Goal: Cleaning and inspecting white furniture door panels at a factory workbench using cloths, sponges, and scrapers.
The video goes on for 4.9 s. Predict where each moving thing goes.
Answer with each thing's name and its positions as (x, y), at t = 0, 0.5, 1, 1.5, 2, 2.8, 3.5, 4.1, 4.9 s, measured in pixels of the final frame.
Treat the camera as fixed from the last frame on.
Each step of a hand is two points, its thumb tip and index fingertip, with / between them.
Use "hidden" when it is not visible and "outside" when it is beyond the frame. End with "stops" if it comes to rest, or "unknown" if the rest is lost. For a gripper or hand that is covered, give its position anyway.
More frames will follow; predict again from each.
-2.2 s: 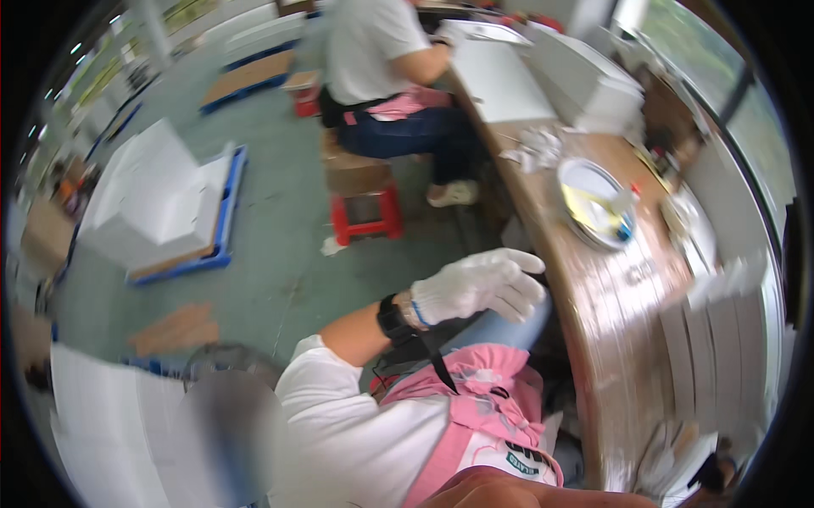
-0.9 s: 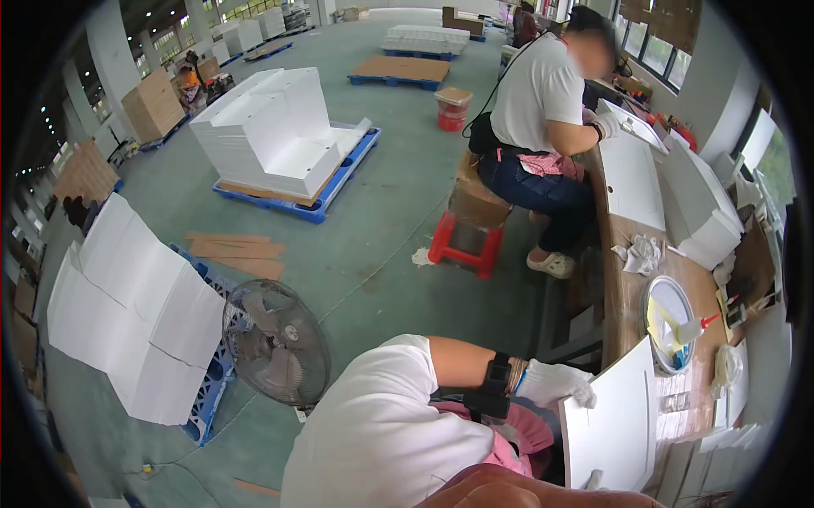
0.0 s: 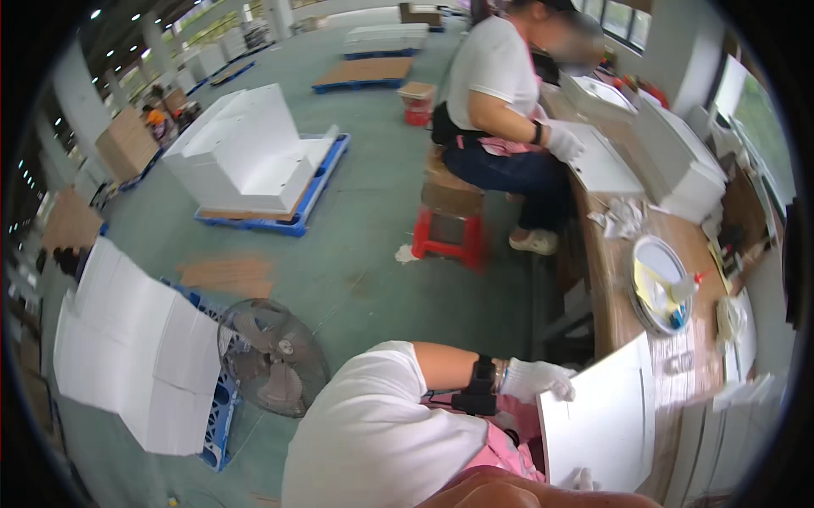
white door panel: (600, 425) (588, 464) (577, 471) (583, 473) (598, 471) (604, 464) (594, 473) (589, 477) (594, 464)
white wiping cloth: hidden outside outside outside (601, 481) (639, 479) outside outside outside
left hand: (555, 401)/(568, 387) (544, 400)/(561, 402) (547, 402)/(555, 403) (555, 409)/(559, 412) (574, 411)/(573, 426) (580, 398)/(577, 437) (566, 415)/(562, 427) (569, 406)/(566, 418) (562, 401)/(561, 412)
right hand: (542, 494)/(576, 462) outside/(575, 498) outside outside (597, 479)/(614, 469) (646, 482)/(652, 481) outside outside (658, 443)/(658, 448)

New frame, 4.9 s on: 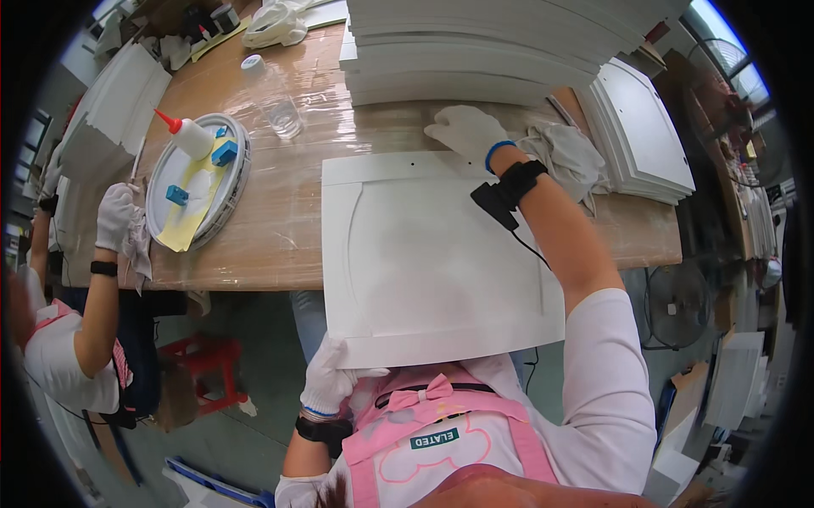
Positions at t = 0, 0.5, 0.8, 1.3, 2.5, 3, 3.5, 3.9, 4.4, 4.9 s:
white door panel: (439, 254) (433, 254) (433, 255) (425, 254) (399, 264) stops
metal scraper blade: hidden hidden hidden (394, 280) (356, 330) stops
right hand: (432, 133)/(442, 126) (426, 118)/(429, 120) (427, 121)/(434, 119) (417, 277)/(410, 273) (389, 333)/(362, 315) (390, 336)/(359, 318) (395, 337)/(364, 319) (391, 339)/(362, 321) (396, 339)/(368, 319) (388, 338)/(362, 321)

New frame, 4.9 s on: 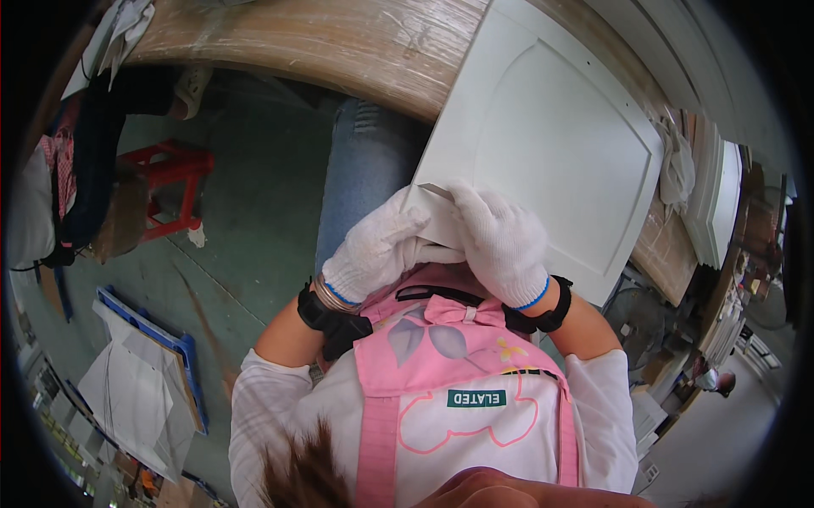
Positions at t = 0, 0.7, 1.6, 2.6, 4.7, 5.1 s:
metal scraper blade: (438, 192) (440, 191) (441, 189) (455, 166) hidden (500, 91)
left hand: (422, 207)/(450, 190) (423, 206)/(450, 189) (422, 204)/(448, 185) (422, 201)/(449, 181) (417, 235)/(442, 171) (416, 186)/(441, 172)
right hand: (469, 219)/(454, 184) (467, 213)/(457, 186) (468, 216)/(451, 178) (468, 191)/(466, 159) (447, 212)/(425, 169) (525, 126)/(508, 87)

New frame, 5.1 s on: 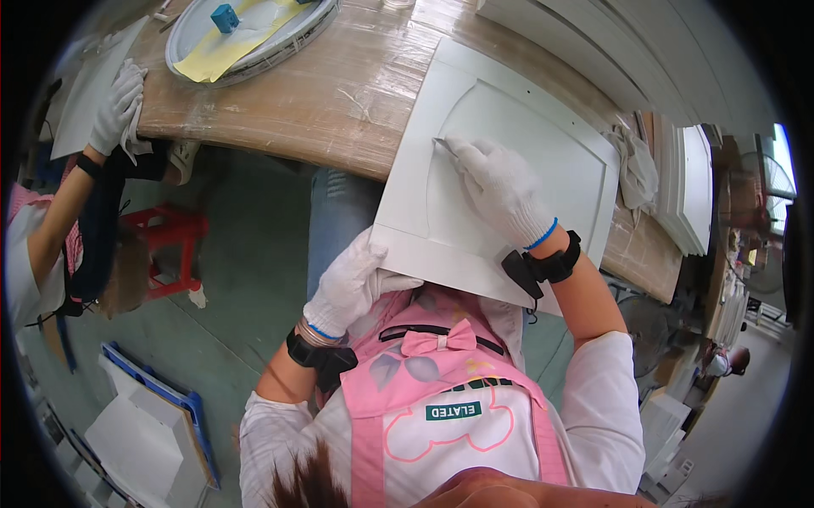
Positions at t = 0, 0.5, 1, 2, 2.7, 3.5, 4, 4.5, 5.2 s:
white door panel: (499, 178) (499, 174) hidden hidden (501, 174) (507, 179) (505, 179) (499, 179) (494, 201)
metal scraper blade: (444, 144) (442, 153) (433, 164) (437, 155) (424, 141) (414, 135) (469, 64) (386, 141) hidden
right hand: (471, 171)/(450, 138) (469, 183)/(446, 153) (468, 191)/(441, 162) (464, 176)/(442, 156) (456, 169)/(431, 137) (440, 148)/(426, 133) (475, 84)/(468, 80) (419, 143)/(413, 143) (621, 124)/(639, 114)

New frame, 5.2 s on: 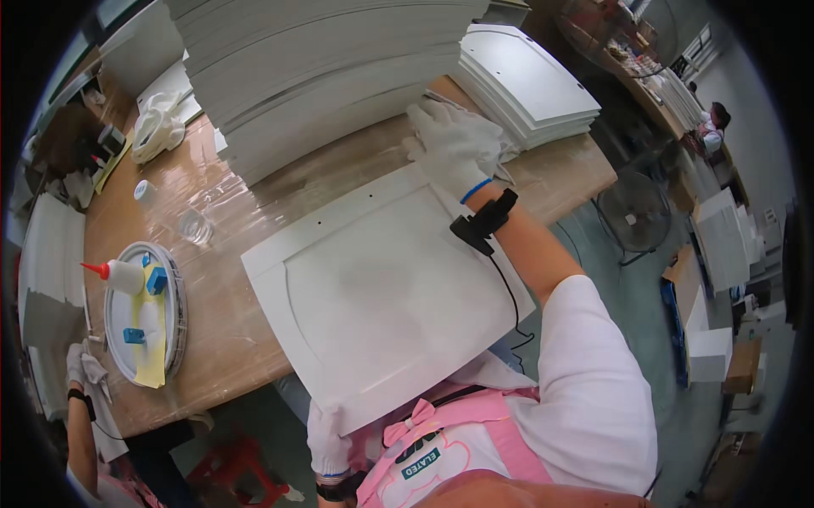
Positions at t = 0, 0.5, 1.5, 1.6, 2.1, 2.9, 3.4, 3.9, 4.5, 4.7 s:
white door panel: (388, 295) (365, 291) (389, 276) (388, 276) (377, 286) (378, 275) (387, 268) (395, 263) (388, 261) (398, 262)
white wiping cloth: (477, 137) (424, 151) (416, 212) (414, 210) (404, 210) (444, 243) (414, 252) (404, 273) (403, 277) (409, 272)
clear bottle with white cap: (174, 213) (174, 213) (174, 213) (174, 213) (174, 213) (174, 213) (174, 213) (174, 213) (177, 226) (195, 253)
left hand: (344, 412)/(334, 390) (298, 400)/(293, 382) (349, 310)/(352, 304) (344, 310)/(348, 304) (299, 393)/(332, 373) (318, 372)/(333, 361) (310, 368)/(320, 362) (202, 314)/(191, 306) (185, 212)/(159, 213) (206, 252)/(175, 231)
right hand: (408, 141)/(413, 111) (452, 154)/(436, 146) (401, 223)/(392, 204) (396, 228)/(388, 202) (354, 209)/(361, 179) (439, 253)/(420, 214) (398, 274)/(377, 244) (398, 294)/(369, 269) stops

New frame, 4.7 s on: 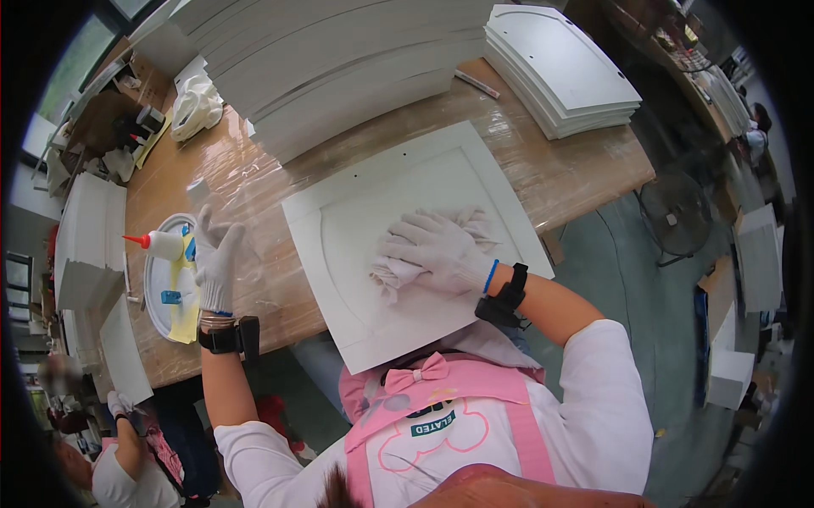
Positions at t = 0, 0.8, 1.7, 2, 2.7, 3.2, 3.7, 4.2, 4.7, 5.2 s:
white wiping cloth: (426, 251) (425, 258) (426, 255) (421, 256) (416, 239) (413, 227) (401, 215) (399, 210) (361, 201) (297, 211)
clear bottle with white cap: (225, 229) (274, 268) (266, 263) (254, 254) (222, 241) stops
left hand: (236, 227)/(209, 208) (277, 275)/(262, 238) (257, 269)/(255, 235) (265, 273)/(234, 234) (260, 249)/(250, 242) (283, 317)/(293, 316) (309, 332)/(322, 325) (344, 339)/(350, 328) (367, 346)/(372, 340) (376, 345)/(386, 345)
right hand: (411, 272)/(388, 246) (421, 271)/(396, 253) (423, 271)/(398, 254) (413, 274)/(393, 250) (376, 258)/(368, 242) (372, 241)/(358, 226) (383, 212)/(379, 194) (376, 209)/(378, 184) (338, 186)/(344, 172) (291, 216)/(296, 214)

